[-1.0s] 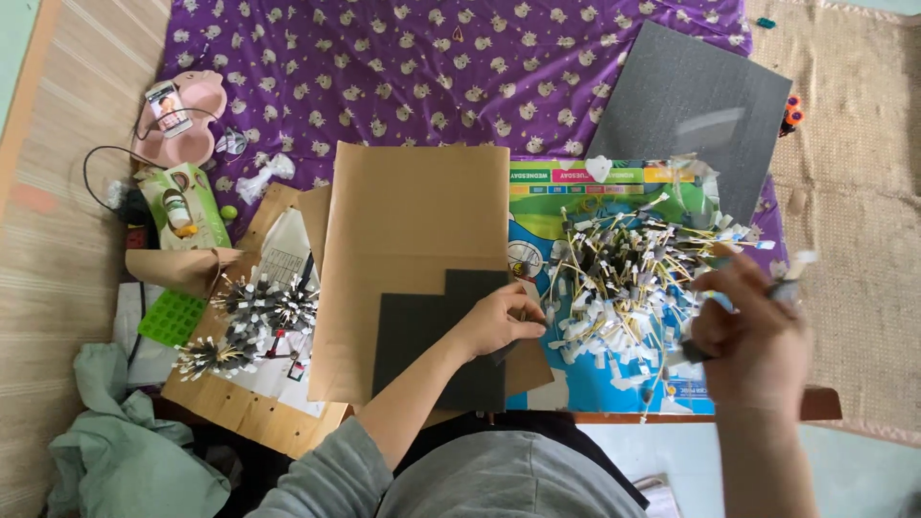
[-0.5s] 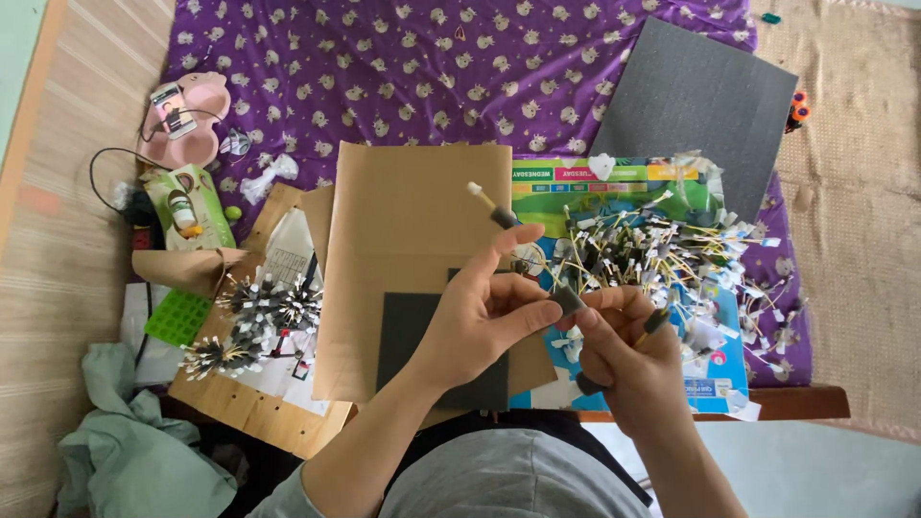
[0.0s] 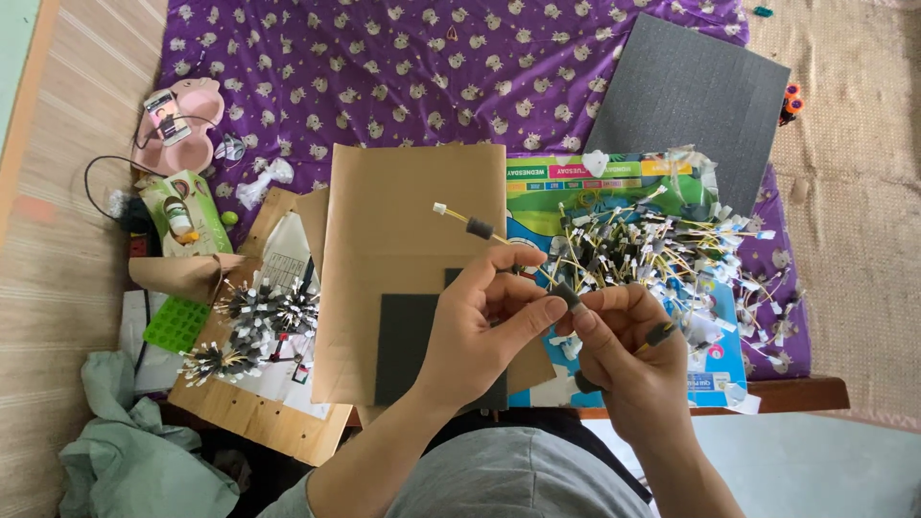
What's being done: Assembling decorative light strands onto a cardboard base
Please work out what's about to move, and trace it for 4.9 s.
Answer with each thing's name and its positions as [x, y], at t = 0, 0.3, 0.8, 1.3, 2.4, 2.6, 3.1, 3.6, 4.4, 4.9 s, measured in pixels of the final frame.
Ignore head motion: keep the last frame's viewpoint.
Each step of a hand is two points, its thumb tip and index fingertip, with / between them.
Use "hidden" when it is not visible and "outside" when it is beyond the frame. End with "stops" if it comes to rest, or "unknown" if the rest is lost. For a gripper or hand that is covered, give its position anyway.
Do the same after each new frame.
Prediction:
yellow wire with foam sleeves and white plugs: [518, 255] [517, 261] [520, 270] [483, 381] [509, 293] [497, 315] [488, 332] [576, 380] hidden hidden
small bunch of foam-wrapped wires: [627, 357] [629, 357] [630, 374] [635, 382] [647, 367] [643, 372] [630, 368] [612, 372] [632, 378] [584, 352]
yellow wire with foam sleeve and white plugs: hidden hidden hidden hidden hidden hidden hidden [519, 300] [522, 296] [532, 284]
dark gray foam strip: [564, 295] [566, 295] [543, 312] [522, 327] [572, 321] [566, 315] [552, 338] hidden hidden hidden
left hand: [558, 308]/[545, 265] [561, 308]/[533, 288] [569, 306]/[534, 311] [521, 301]/[544, 297] [546, 353]/[562, 329] [563, 363]/[570, 295] [552, 365]/[566, 316] [597, 433]/[568, 429] [517, 293]/[523, 293] [496, 273]/[495, 270]
right hand: [583, 317]/[583, 310] [584, 318]/[582, 313] [568, 335]/[578, 327] [568, 371]/[567, 361] [604, 336]/[606, 337] [590, 349]/[600, 341] [585, 333]/[582, 347] [573, 353]/[565, 320] [618, 331]/[598, 309] [550, 308]/[543, 304]

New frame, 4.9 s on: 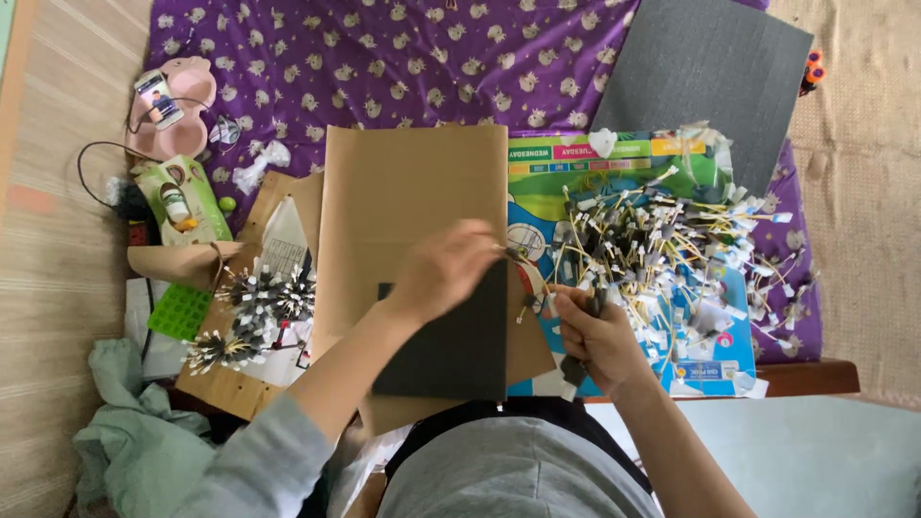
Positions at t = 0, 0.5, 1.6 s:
small bunch of foam-wrapped wires: [584, 342] [506, 338] [533, 355]
yellow wire with foam sleeve and white plugs: [530, 273] [484, 273] [460, 267]
left hand: [493, 261]/[492, 257] [442, 304]/[426, 298] [438, 327]/[437, 273]
right hand: [549, 297]/[542, 292] [487, 312]/[482, 311] [503, 314]/[491, 287]

